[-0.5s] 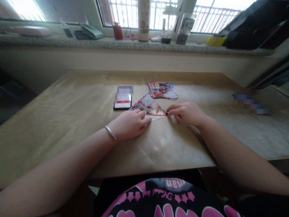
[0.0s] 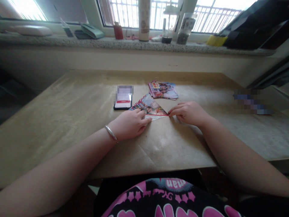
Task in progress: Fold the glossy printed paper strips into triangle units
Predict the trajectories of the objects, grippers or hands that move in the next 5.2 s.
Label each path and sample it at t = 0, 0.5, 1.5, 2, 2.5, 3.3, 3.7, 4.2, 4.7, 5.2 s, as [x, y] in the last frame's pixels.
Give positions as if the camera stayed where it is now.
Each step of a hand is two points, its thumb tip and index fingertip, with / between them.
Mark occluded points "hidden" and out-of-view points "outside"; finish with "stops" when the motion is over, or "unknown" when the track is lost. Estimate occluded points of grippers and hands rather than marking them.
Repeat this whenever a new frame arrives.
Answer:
left hand: [146, 126]/[149, 121] [146, 126]/[150, 121] [146, 127]/[150, 121] [148, 127]/[155, 120] [147, 125]/[154, 121] [142, 123]/[149, 125] [139, 123]/[149, 126] [134, 124]/[143, 128] [132, 122]/[140, 129] [130, 123]/[135, 131]
right hand: [176, 113]/[169, 117] [177, 112]/[171, 115] [165, 120]/[157, 121] [163, 120]/[156, 121] [163, 120]/[155, 121] [164, 119]/[156, 122] stops

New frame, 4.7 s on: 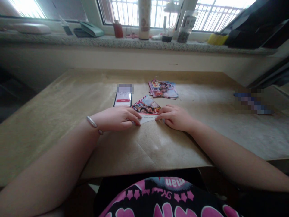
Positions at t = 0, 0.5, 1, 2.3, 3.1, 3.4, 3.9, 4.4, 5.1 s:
folded glossy printed paper sheet: [148, 109] [148, 109] [148, 109] [150, 108] [159, 108] [162, 104] [154, 109] [153, 111] [153, 112]
left hand: [131, 122]/[140, 128] [130, 122]/[135, 130] [137, 124]/[143, 126] [143, 122]/[147, 119] [145, 125]/[152, 121] [145, 125]/[153, 118] [146, 125]/[154, 119] [142, 123]/[150, 122] [146, 126]/[152, 118]
right hand: [165, 119]/[156, 121] [166, 119]/[156, 121] [162, 120]/[153, 122] [168, 109]/[162, 104] [168, 107]/[169, 97] [168, 107]/[177, 92] [162, 115]/[172, 92] [170, 110]/[162, 107] [167, 115]/[165, 114]

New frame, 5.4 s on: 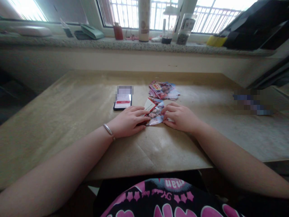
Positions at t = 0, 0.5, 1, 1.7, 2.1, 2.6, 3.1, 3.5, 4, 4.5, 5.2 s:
folded glossy printed paper sheet: [156, 112] [156, 111] [159, 112] [160, 112] [162, 111] [162, 111] [163, 111] [162, 111] [163, 111] [164, 112] [158, 115]
right hand: [164, 121]/[163, 121] [164, 124]/[167, 126] [167, 123]/[170, 124] [166, 117]/[170, 119] [168, 114]/[172, 117] [167, 113]/[170, 116] [167, 111]/[169, 113] [169, 112]/[173, 113] [170, 112]/[174, 112] [170, 112]/[173, 112] [159, 116]/[160, 115]

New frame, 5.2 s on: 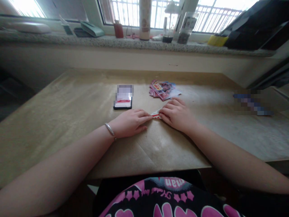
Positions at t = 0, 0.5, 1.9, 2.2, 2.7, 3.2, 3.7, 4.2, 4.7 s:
left hand: [147, 128]/[154, 118] [147, 128]/[154, 119] [148, 127]/[154, 122] [148, 126]/[154, 121] [148, 125]/[153, 120] [148, 125]/[152, 121] [147, 123]/[149, 122] stops

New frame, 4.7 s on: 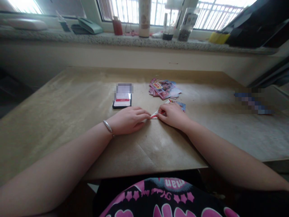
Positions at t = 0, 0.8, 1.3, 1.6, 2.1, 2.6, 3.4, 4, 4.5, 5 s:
folded glossy printed paper sheet: [158, 113] [154, 113] [153, 113] [154, 112] [159, 107] stops
left hand: [144, 123]/[150, 120] [145, 122]/[151, 120] [145, 122]/[150, 120] [144, 122]/[150, 119] [143, 122]/[148, 120] [142, 121]/[148, 120] [144, 122]/[149, 120] [139, 122]/[147, 121] stops
right hand: [158, 114]/[160, 116] [155, 115]/[155, 115] [155, 116]/[152, 118] [155, 118]/[151, 120] [154, 119]/[149, 119] [160, 119]/[154, 119] [162, 120]/[155, 119] [166, 119]/[159, 120] [166, 118]/[161, 120] [167, 117]/[160, 118]

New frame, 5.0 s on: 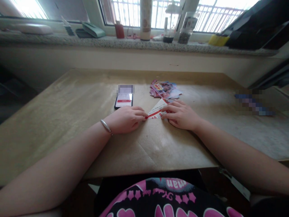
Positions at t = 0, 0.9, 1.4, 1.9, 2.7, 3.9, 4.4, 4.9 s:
folded glossy printed paper sheet: [161, 109] [163, 110] [163, 110] [164, 110] [163, 110] [152, 111] stops
left hand: [139, 121]/[148, 122] [139, 121]/[146, 122] [139, 121]/[145, 122] [138, 120]/[145, 123] [138, 121]/[142, 123] [142, 121]/[147, 123] [145, 122]/[151, 122] [146, 119]/[153, 118]
right hand: [168, 118]/[161, 118] [173, 117]/[169, 118] [181, 116]/[174, 118] [181, 116]/[175, 118] [183, 112]/[179, 115] [168, 102]/[166, 111] [163, 117]/[157, 113] [159, 114]/[153, 105]

